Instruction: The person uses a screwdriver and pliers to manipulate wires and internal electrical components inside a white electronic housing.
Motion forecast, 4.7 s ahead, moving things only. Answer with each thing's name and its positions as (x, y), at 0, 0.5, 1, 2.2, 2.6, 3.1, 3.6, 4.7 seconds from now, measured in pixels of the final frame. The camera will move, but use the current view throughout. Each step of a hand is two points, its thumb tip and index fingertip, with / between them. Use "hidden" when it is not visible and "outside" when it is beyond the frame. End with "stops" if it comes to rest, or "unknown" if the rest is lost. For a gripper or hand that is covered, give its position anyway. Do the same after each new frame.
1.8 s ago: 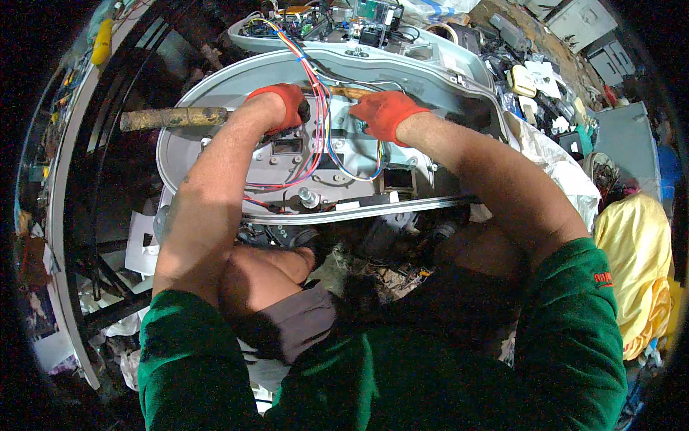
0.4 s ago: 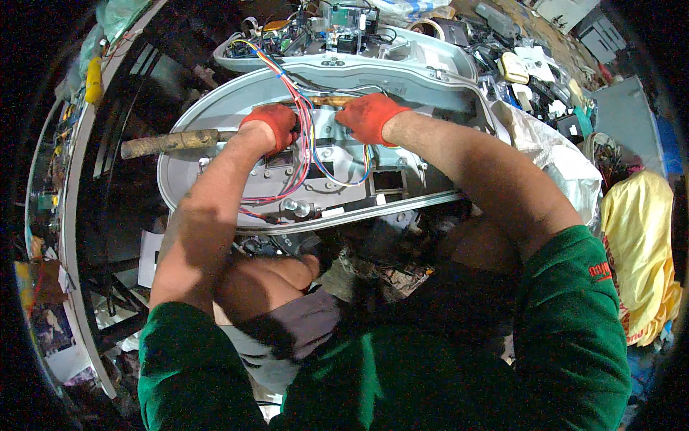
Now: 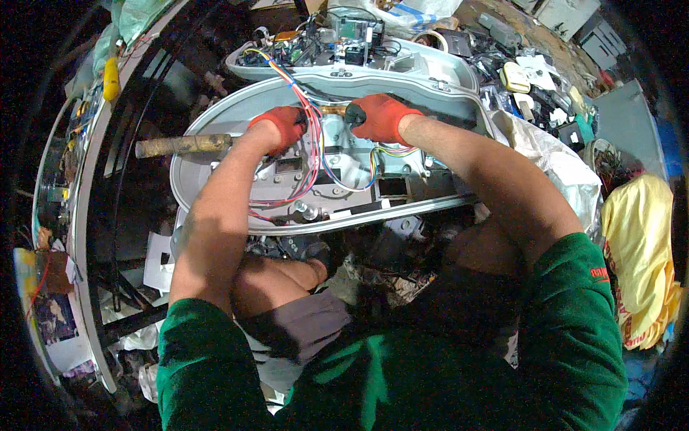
handful of small metal screws: hidden (274, 141) (283, 142) (194, 126) (193, 131) (196, 126) (187, 133) (203, 125)
left hand: (300, 132)/(295, 125) (256, 107)/(264, 100) (257, 117)/(272, 99) (176, 109)/(181, 104) (172, 115)/(178, 109) (178, 110)/(186, 104) (171, 117)/(180, 112) (191, 104)/(195, 100)
right hand: (357, 133)/(355, 120) (344, 82)/(336, 79) (288, 111)/(277, 83) (314, 133)/(314, 124) (330, 127)/(328, 120) (329, 141)/(323, 132) (342, 148)/(330, 143) (361, 131)/(345, 122)

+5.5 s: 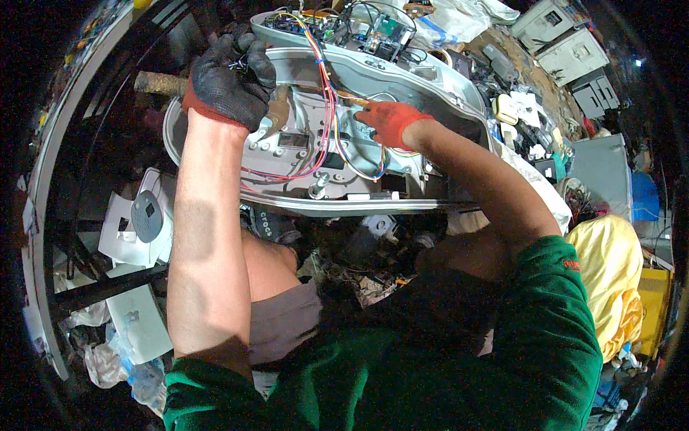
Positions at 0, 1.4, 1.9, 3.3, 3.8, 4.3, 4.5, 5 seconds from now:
handful of small metal screws: (237, 66) (250, 66) (276, 74) (285, 65) stops
left hand: (228, 41)/(241, 31) (238, 40)/(253, 31) (261, 47)/(283, 49) (273, 45)/(286, 38) (277, 38)/(284, 34) (270, 41)/(283, 35) (274, 39)/(285, 35) (269, 37)/(282, 35)
right hand: (378, 138)/(360, 117) (368, 131)/(361, 125) (366, 106)/(366, 102) (376, 121)/(374, 120) (382, 124)/(372, 117) (373, 131)/(361, 113) (372, 126)/(365, 108) (371, 126)/(367, 120)

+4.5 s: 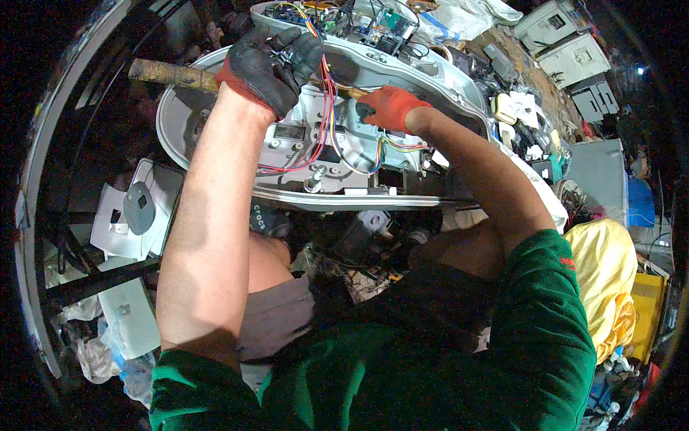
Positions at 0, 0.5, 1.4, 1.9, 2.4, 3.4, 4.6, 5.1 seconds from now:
handful of small metal screws: (281, 57) (278, 57) (274, 59) (285, 71) (331, 81) (280, 64) stops
left hand: (272, 29)/(283, 25) (266, 27)/(280, 25) (260, 25)/(279, 28) (270, 42)/(299, 45) (323, 51)/(355, 47) (262, 36)/(292, 34) (261, 30)/(294, 35) (259, 31)/(293, 37)
right hand: (368, 120)/(361, 102) (367, 120)/(363, 114) (358, 131)/(353, 117) (371, 65)/(365, 65) (347, 72)/(340, 53) (360, 125)/(356, 114) (366, 131)/(356, 116) (366, 137)/(353, 123)

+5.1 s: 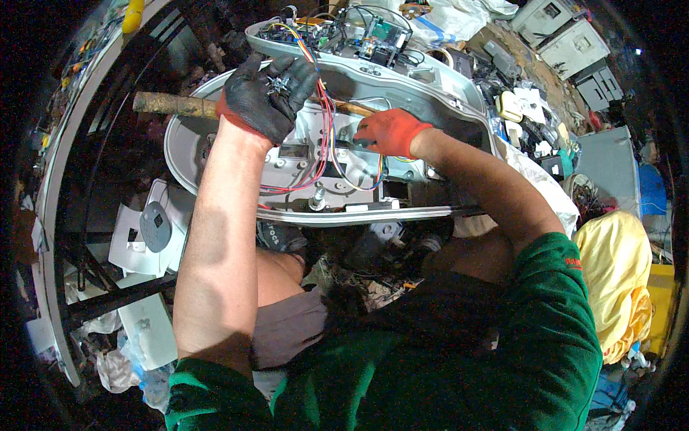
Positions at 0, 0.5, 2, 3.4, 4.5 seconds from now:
handful of small metal screws: (279, 85) (281, 83) (295, 83) (283, 86) (288, 83)
left hand: (254, 56)/(287, 58) (259, 54)/(291, 57) (277, 53)/(306, 58) (264, 62)/(293, 56) (267, 54)/(297, 55)
right hand: (371, 150)/(357, 136) (372, 147)/(364, 136) (367, 150)/(368, 132) (367, 142)/(362, 131) (381, 158)/(376, 140)

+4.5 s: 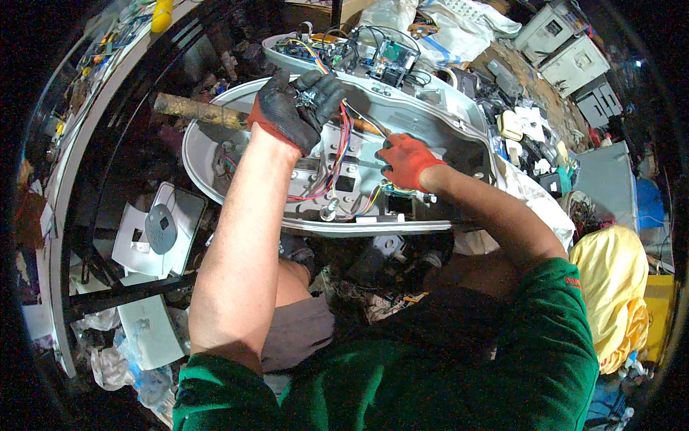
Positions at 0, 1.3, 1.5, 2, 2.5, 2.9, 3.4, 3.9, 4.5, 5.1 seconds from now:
handful of small metal screws: (306, 99) (334, 120) hidden hidden hidden hidden hidden hidden hidden hidden
left hand: (288, 70)/(315, 73) (327, 91)/(339, 92) (311, 70)/(316, 91) unknown
right hand: (387, 175)/(383, 157) (367, 119)/(360, 88) (426, 120)/(422, 91) (411, 164)/(402, 141) (418, 135)/(412, 124) (397, 201)/(388, 175) (426, 190)/(417, 164) (460, 162)/(456, 157) (447, 169)/(439, 155) (450, 171)/(442, 152)

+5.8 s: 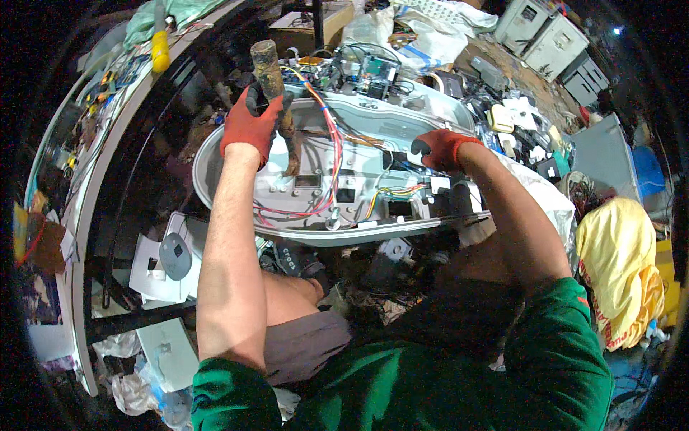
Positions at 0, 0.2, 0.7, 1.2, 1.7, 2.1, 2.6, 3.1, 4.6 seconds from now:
claw hammer with worn wooden handle: (279, 106) (315, 104) (346, 128) stops
blue-handled screwdriver: (407, 162) (407, 162) (423, 134) (306, 99) (227, 145) (233, 148) (231, 148) (234, 146) hidden
left hand: (281, 99)/(262, 86) (322, 109)/(307, 92) (200, 133)/(204, 118) (217, 156)/(226, 139) (223, 162)/(211, 134) (231, 162)/(223, 138) (233, 163)/(223, 141) (231, 162)/(224, 139) (211, 162)/(195, 123)
right hand: (430, 163)/(418, 152) (428, 170)/(419, 155) (439, 150)/(418, 120) (356, 97)/(345, 70) (239, 143)/(224, 117) (242, 149)/(227, 126) (239, 149)/(228, 126) (241, 153)/(229, 128) (232, 152)/(229, 137)

